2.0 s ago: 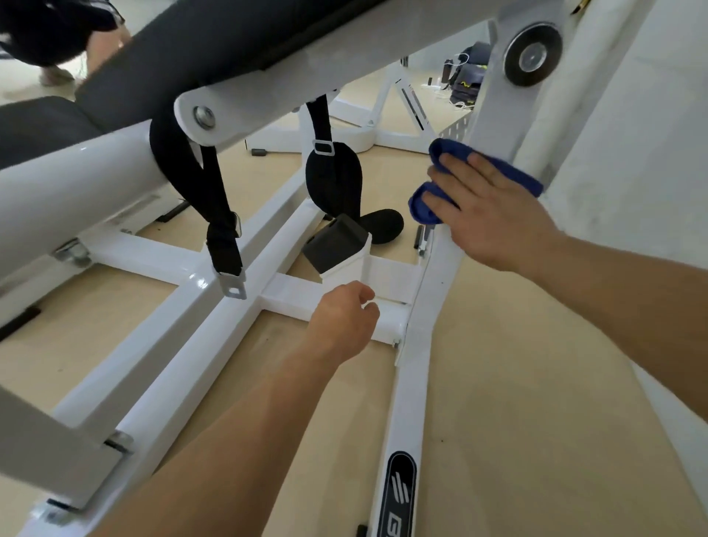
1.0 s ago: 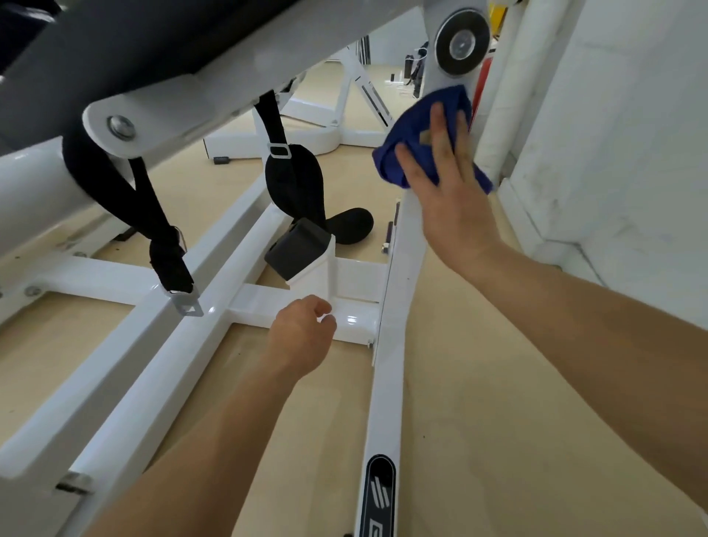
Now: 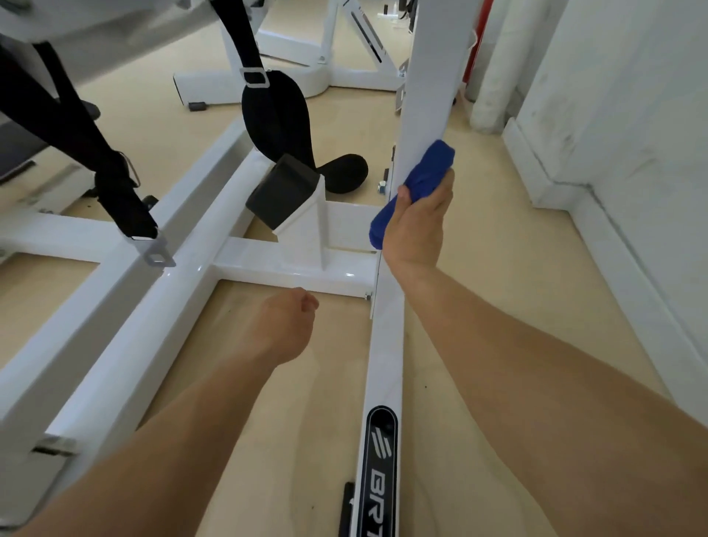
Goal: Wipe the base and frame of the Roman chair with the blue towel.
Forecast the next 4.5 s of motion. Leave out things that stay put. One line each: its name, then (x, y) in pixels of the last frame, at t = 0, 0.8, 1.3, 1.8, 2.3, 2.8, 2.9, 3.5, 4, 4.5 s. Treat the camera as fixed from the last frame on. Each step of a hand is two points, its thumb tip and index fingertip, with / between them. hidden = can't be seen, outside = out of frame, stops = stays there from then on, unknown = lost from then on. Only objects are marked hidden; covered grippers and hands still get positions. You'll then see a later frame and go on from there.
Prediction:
blue towel: (415, 188) (435, 132) (411, 256) (400, 261) (392, 387) (399, 397) (399, 407) (404, 344) outside (241, 450)
left hand: (305, 297)/(314, 299) (314, 317)/(318, 320) (319, 316)/(321, 317) (302, 317)/(304, 319) (321, 335)/(318, 335) (335, 349)/(331, 345) (342, 345)/(338, 339) (322, 364)/(321, 353) (326, 456)/(338, 416) (162, 495)/(178, 453)
right hand: (406, 187)/(446, 170) (437, 124)/(453, 112) (412, 258)/(428, 230) (393, 284)/(370, 259) (361, 434)/(349, 397) (398, 398)/(386, 379) (399, 412)/(386, 393) (405, 338)/(402, 330) outside/(377, 518) (222, 405)/(240, 397)

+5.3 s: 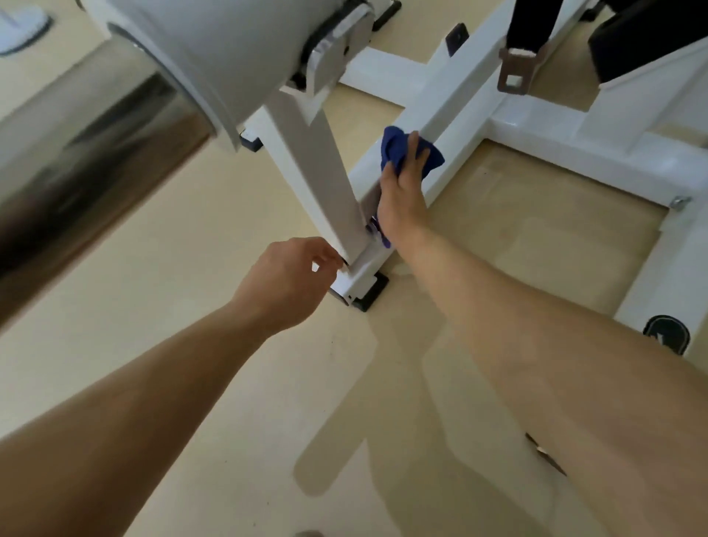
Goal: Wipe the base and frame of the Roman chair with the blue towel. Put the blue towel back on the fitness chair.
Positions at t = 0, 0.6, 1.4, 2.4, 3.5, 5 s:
blue towel: (404, 161) (349, 224) hidden hidden hidden outside
left hand: (328, 255)/(342, 264) (268, 360)/(282, 361) unknown
right hand: (390, 165)/(414, 139) (361, 204)/(353, 195) unknown

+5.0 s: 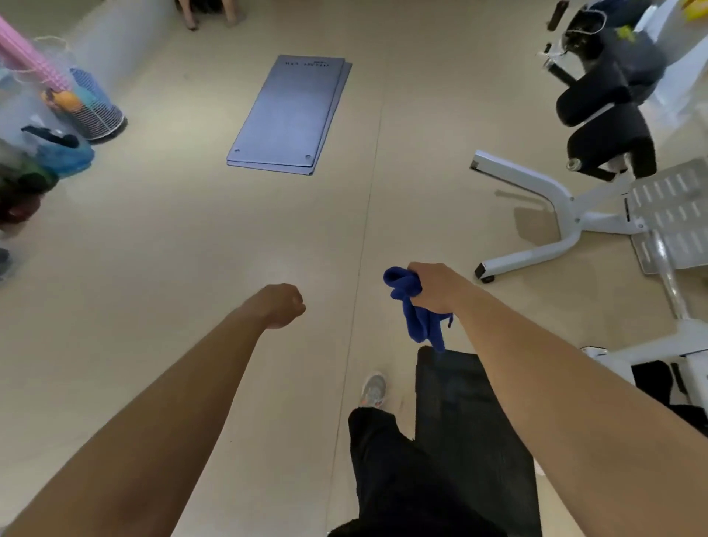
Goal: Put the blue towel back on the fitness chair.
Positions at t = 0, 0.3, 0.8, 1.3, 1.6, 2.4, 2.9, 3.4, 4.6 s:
blue towel: (416, 307) (440, 188) (439, 50) (462, 8) outside outside outside outside (643, 6)
left hand: (298, 306)/(293, 314) (351, 180)/(349, 183) (377, 57)/(374, 65) (416, 3)/(415, 10) outside outside outside outside (645, 3)/(644, 5)
right hand: (409, 293)/(408, 293) (434, 174)/(437, 180) (441, 45)/(447, 41) outside/(464, 1) outside outside outside outside (639, 5)/(645, 10)

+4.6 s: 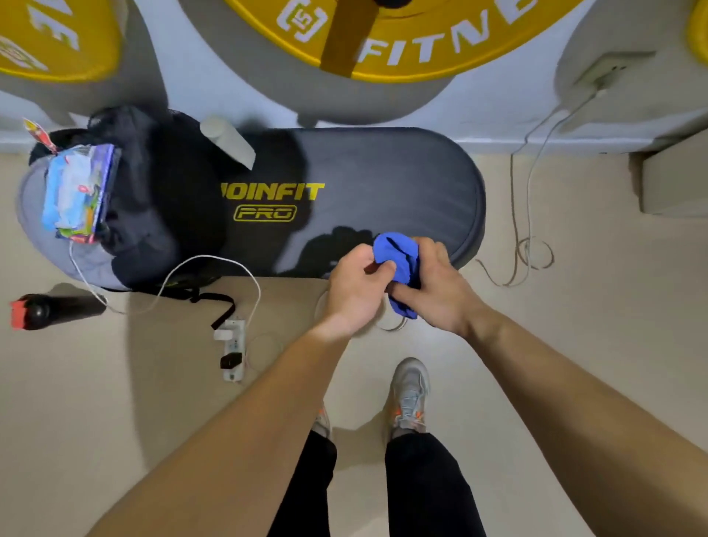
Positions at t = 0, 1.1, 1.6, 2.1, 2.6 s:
blue towel: (398, 269) (377, 148) (365, 237) (363, 222) (368, 219)
left hand: (390, 266)/(392, 265) (310, 177)/(311, 166) (328, 296)/(326, 293) (314, 202)/(311, 201) (318, 205)/(313, 196)
right hand: (389, 283)/(401, 253) (450, 166)/(445, 160) (414, 289)/(412, 290) (404, 194)/(399, 194) (326, 248)/(329, 244)

